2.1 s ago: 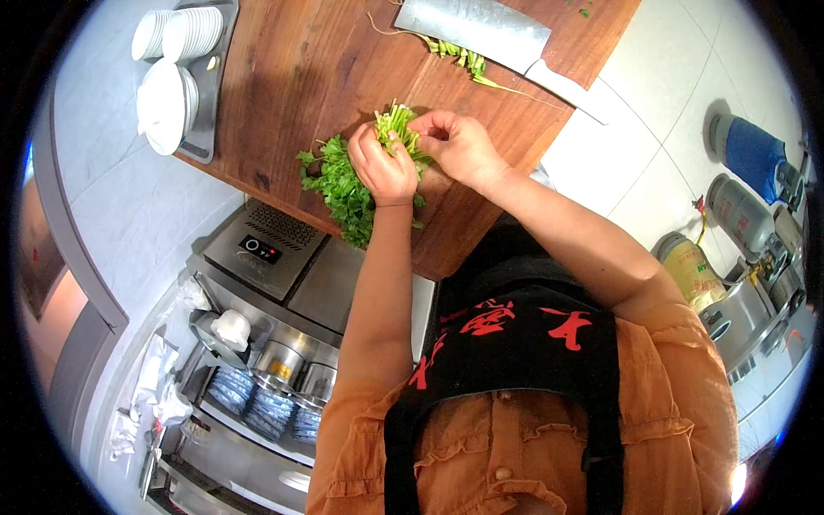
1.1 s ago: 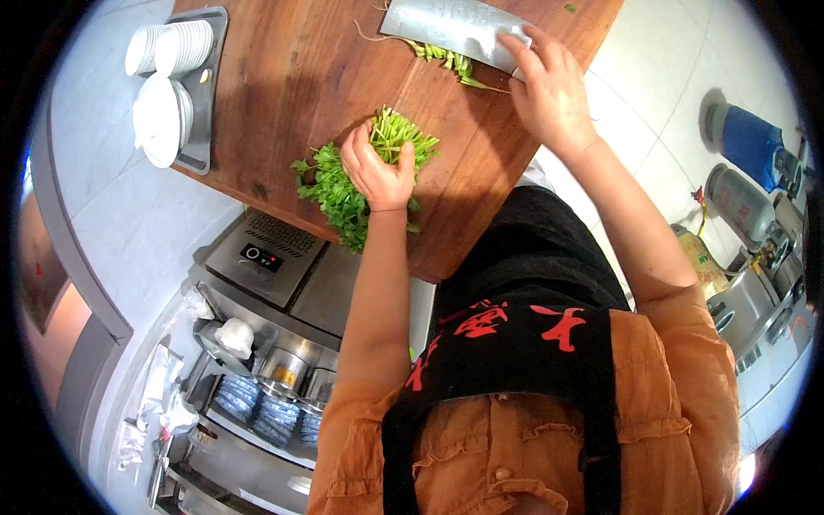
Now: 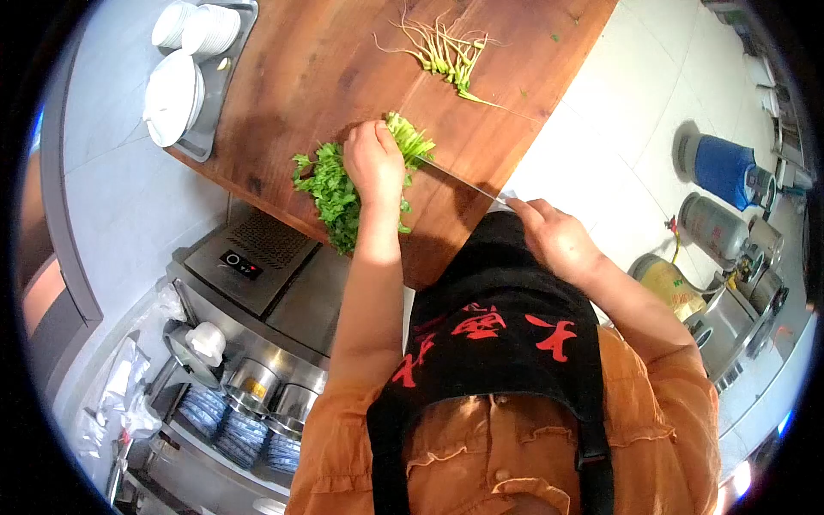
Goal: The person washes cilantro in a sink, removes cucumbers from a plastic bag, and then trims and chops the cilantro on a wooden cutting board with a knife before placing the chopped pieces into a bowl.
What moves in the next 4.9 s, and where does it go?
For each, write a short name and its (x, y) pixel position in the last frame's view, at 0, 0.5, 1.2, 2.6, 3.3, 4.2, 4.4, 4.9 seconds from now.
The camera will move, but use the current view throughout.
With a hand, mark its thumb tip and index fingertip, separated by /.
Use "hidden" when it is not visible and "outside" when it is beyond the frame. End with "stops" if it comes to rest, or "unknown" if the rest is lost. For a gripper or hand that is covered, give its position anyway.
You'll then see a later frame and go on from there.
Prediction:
steel cleaver: (461, 180) (456, 132) (456, 61) (466, 65) (466, 65) (468, 65) (494, 151) (456, 161)
right hand: (533, 232)/(516, 201) (506, 193)/(498, 165) (514, 123)/(480, 85) (415, 109)/(416, 105) (540, 37)/(548, 16) (520, 123)/(511, 95) (538, 210)/(536, 184) (512, 220)/(503, 189)

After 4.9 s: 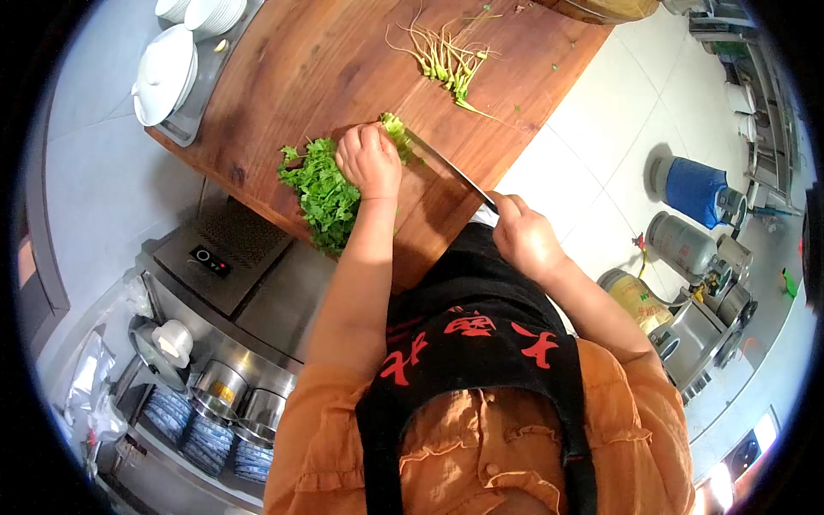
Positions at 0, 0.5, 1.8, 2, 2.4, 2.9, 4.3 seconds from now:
steel cleaver: (449, 166) (413, 150) (401, 152) (393, 143) (405, 127) (393, 155) (383, 161)
left hand: (381, 130)/(378, 127) (383, 131)/(375, 128) (373, 135)/(360, 128) (373, 132)/(363, 130) (367, 136)/(362, 137) (366, 135)/(358, 128) (359, 149)/(359, 143)
right hand: (501, 226)/(494, 195) (474, 205)/(466, 176) (457, 202)/(456, 189) (446, 190)/(444, 178) (454, 188)/(449, 169) (441, 204)/(443, 189) (432, 206)/(427, 191)

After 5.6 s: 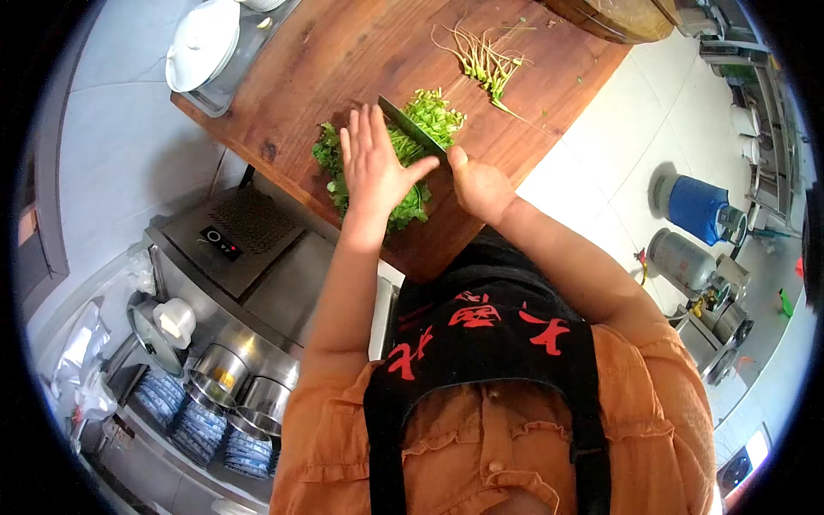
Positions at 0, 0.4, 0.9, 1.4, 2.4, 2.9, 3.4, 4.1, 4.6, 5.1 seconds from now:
steel cleaver: (416, 131) (434, 135) (447, 127) (432, 157) (420, 150) (415, 146) (413, 135) (406, 141) (398, 149) (405, 148)
left hand: (422, 153)/(374, 106) (388, 157)/(383, 138) (433, 151)/(392, 118) (406, 138)/(397, 138) (387, 142)/(384, 139) (391, 149)/(383, 141) (388, 146)/(381, 145) (383, 150)/(375, 146) (377, 152)/(373, 146) (377, 155)/(368, 153)
right hand: (464, 180)/(458, 163) (483, 175)/(478, 163) (491, 180)/(490, 166) (482, 208)/(476, 183) (466, 198)/(470, 185) (459, 193)/(462, 179) (458, 182)/(459, 164) (455, 186)/(451, 171) (446, 195)/(441, 180) (450, 193)/(453, 179)

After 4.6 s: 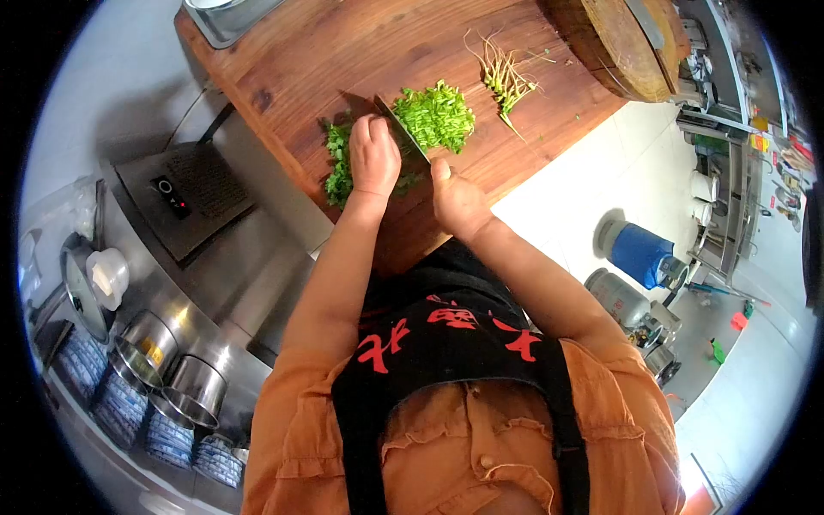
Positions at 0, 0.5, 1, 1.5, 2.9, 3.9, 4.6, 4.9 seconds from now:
steel cleaver: (406, 133) (419, 133) (394, 130) (405, 150) (433, 205) (402, 148) (389, 160) (377, 160)
left hand: (384, 130)/(383, 122) (383, 133)/(375, 128) (378, 134)/(372, 131) (370, 132)/(367, 127) (392, 171)/(387, 169) (386, 175)/(384, 173) (378, 180)/(377, 174) (379, 180)/(378, 177)
right hand: (442, 190)/(440, 174) (451, 188)/(457, 175) (434, 181)/(432, 165) (440, 194)/(447, 183) (464, 242)/(468, 223) (446, 196)/(444, 182) (447, 204)/(441, 186) (430, 202)/(422, 184)

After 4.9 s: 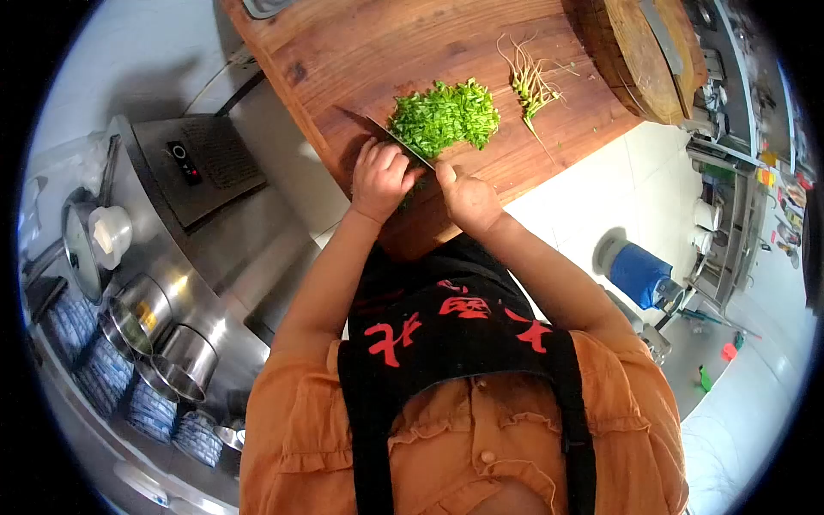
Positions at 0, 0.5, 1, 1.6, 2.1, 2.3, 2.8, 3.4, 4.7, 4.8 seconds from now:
steel cleaver: (404, 145) (436, 122) (423, 124) (413, 129) (413, 140) (419, 136) (413, 136) (411, 149) (384, 151) (374, 173)
left hand: (405, 164)/(405, 161) (425, 149)/(426, 145) (418, 154)/(422, 146) (410, 156)/(412, 150) (408, 158)/(411, 150) (405, 161)/(407, 153) (397, 162)/(402, 156) (399, 171)/(391, 154) (334, 171)/(332, 157) (314, 176)/(311, 164)
right hand: (451, 192)/(445, 174) (481, 171)/(475, 156) (463, 173)/(460, 159) (456, 173)/(452, 160) (459, 183)/(454, 169) (462, 180)/(458, 167) (455, 184)/(452, 169) (453, 191)/(454, 180) (429, 202)/(429, 190) (406, 212)/(420, 205)

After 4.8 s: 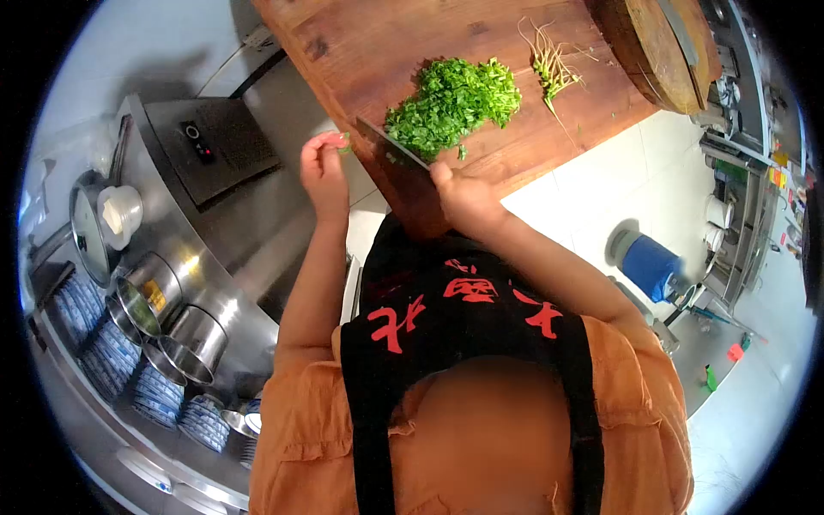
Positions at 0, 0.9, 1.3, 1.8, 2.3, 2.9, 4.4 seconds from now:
steel cleaver: (397, 145) (460, 137) (464, 131) (464, 131) (461, 130) (458, 110) (447, 100)
short cilantro root piece: hidden hidden hidden (550, 73) (564, 64) (422, 135) hidden
left hand: (335, 148)/(332, 136) (558, 66)/(566, 65) (548, 67)/(554, 67) (544, 69)/(552, 69) (563, 64)/(569, 59) (420, 140)/(416, 137) (564, 112)/(567, 110)
right hand: (429, 184)/(442, 180) (480, 160)/(473, 146) (482, 159)/(479, 141) (483, 160)/(476, 145) (483, 159)/(476, 146) (494, 158)/(491, 144) (499, 155)/(495, 141)

